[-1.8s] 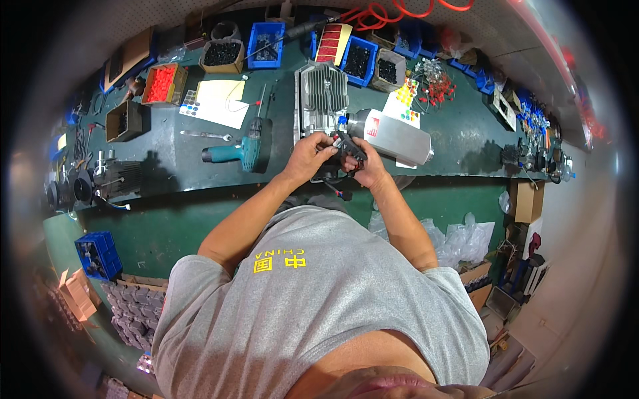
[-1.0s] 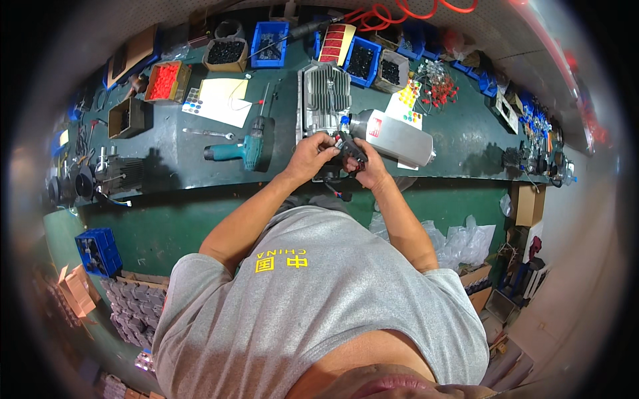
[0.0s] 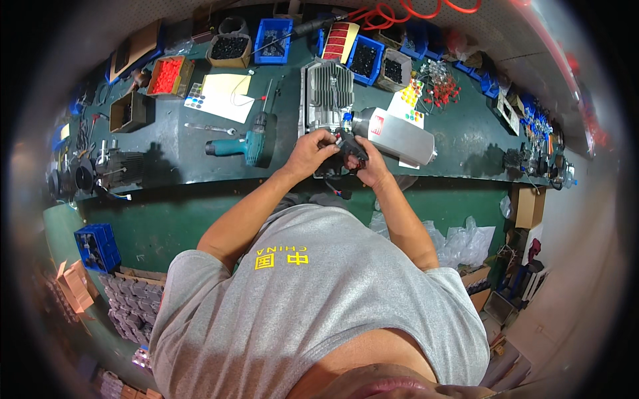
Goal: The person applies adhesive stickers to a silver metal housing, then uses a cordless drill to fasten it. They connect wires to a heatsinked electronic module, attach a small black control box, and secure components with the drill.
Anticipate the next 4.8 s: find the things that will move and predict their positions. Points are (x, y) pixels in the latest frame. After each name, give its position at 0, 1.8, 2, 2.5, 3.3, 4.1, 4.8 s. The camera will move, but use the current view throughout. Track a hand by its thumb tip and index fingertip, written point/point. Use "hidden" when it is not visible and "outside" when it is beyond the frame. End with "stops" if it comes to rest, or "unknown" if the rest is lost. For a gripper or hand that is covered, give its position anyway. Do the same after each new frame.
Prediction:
small black control box: (353, 148) (329, 153) (325, 142) (326, 139) (327, 141) (324, 143) (322, 141)
black cable with connector: (338, 192) (349, 162) (345, 162) (361, 166) (361, 166) (358, 157) (356, 149)
left hand: (336, 149)/(333, 145) (317, 149)/(310, 159) (312, 138)/(308, 149) (315, 135)/(313, 146) (320, 139)/(314, 149) (322, 138)/(305, 143) (317, 137)/(300, 145)
right hand: (359, 136)/(351, 147) (347, 142)/(347, 145) (338, 134)/(339, 138) (338, 138)/(340, 144) (339, 144)/(339, 143) (335, 145)/(339, 142) (358, 153)/(355, 147)

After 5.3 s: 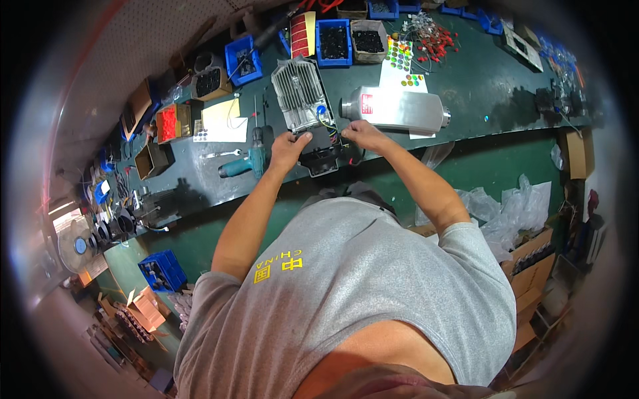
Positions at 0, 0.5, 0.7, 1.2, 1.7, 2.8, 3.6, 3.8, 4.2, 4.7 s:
teal cordless drill: (252, 162) (252, 162) (252, 162) (252, 162) (252, 162) (252, 162) (253, 171) (241, 196) (237, 222) (217, 194)
black cable with connector: (355, 152) (356, 154) (355, 155) (345, 144) stops
left hand: (309, 137)/(299, 147) (309, 137)/(298, 147) (310, 136)/(299, 148) (311, 140)/(299, 150) (306, 138)/(295, 150) (288, 148)/(283, 151) (250, 183)/(245, 163) (247, 204)/(236, 190) (249, 228)/(243, 222) (239, 195)/(236, 192)
right hand: (342, 134)/(347, 139) (337, 134)/(343, 137) (337, 134)/(342, 135) (339, 135)/(343, 135) (335, 135)/(339, 138) (366, 143)/(365, 145) (267, 110)/(272, 103) (265, 100)/(273, 90) (273, 86)/(276, 83) (282, 125)/(283, 121)

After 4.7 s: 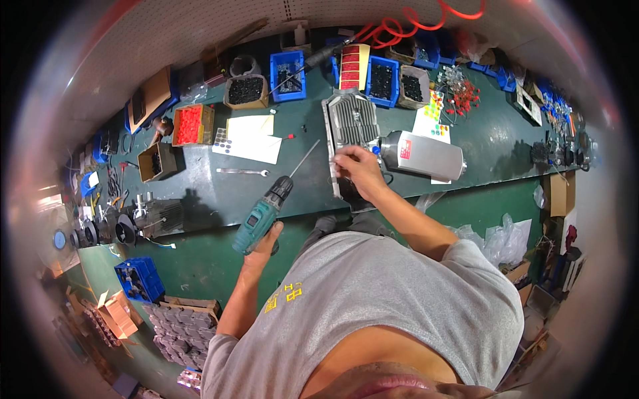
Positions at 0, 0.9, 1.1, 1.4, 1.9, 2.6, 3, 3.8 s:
teal cordless drill: (260, 219) (312, 230) (305, 225) (304, 209) (326, 189) (376, 158) stops
small screw: hidden (388, 170) (389, 176) (365, 165) (360, 166) hidden hidden hidden
left hand: (280, 223)/(274, 219) (325, 237)/(319, 233) (317, 234)/(311, 224) (314, 222)/(304, 216) (332, 205)/(319, 188) (359, 183)/(351, 158) (367, 188)/(353, 165) (368, 189)/(356, 163)
right hand: (337, 158)/(336, 154) (394, 170)/(388, 165) (394, 177)/(388, 174) (370, 168)/(366, 162) (368, 170)/(362, 160) (359, 202)/(354, 189) stops

